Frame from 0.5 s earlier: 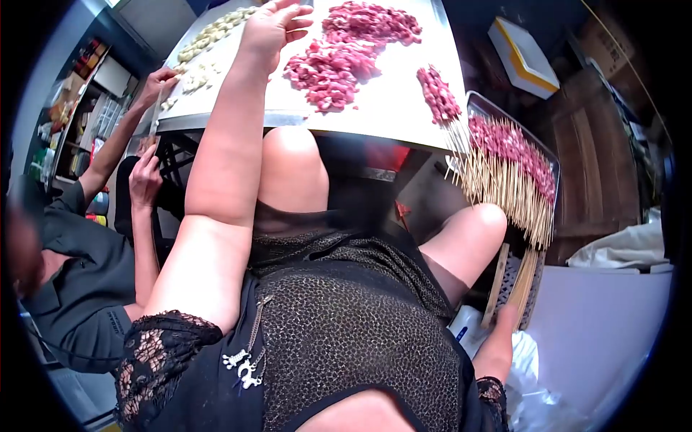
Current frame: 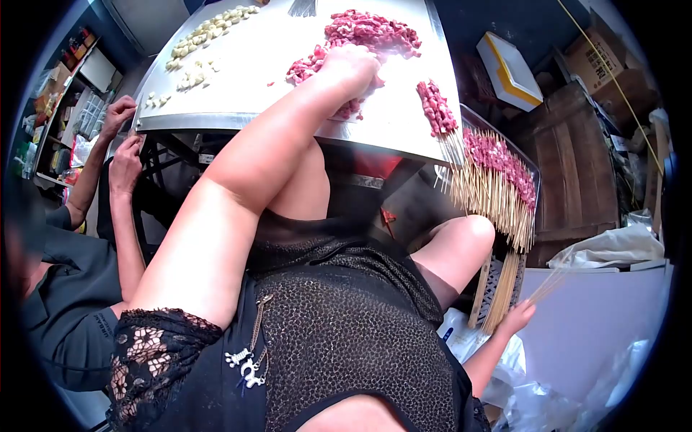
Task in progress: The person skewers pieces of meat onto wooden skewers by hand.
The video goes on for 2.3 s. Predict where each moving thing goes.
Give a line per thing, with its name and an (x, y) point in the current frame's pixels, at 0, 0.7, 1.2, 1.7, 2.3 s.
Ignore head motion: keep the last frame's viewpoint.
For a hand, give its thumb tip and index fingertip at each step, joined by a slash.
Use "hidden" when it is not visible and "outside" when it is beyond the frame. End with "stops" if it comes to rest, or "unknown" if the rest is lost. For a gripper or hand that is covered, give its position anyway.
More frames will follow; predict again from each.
bunch of wooden skewers: (546, 285) (413, 110) (428, 107) stops
left hand: (370, 76)/(370, 74) (371, 41)/(378, 43) (353, 31)/(368, 37) (352, 40)/(370, 42) (358, 39)/(373, 42)
right hand: (525, 300)/(523, 300) (397, 153)/(398, 159) (410, 154)/(407, 143) (404, 158)/(400, 148) (413, 156)/(410, 146)

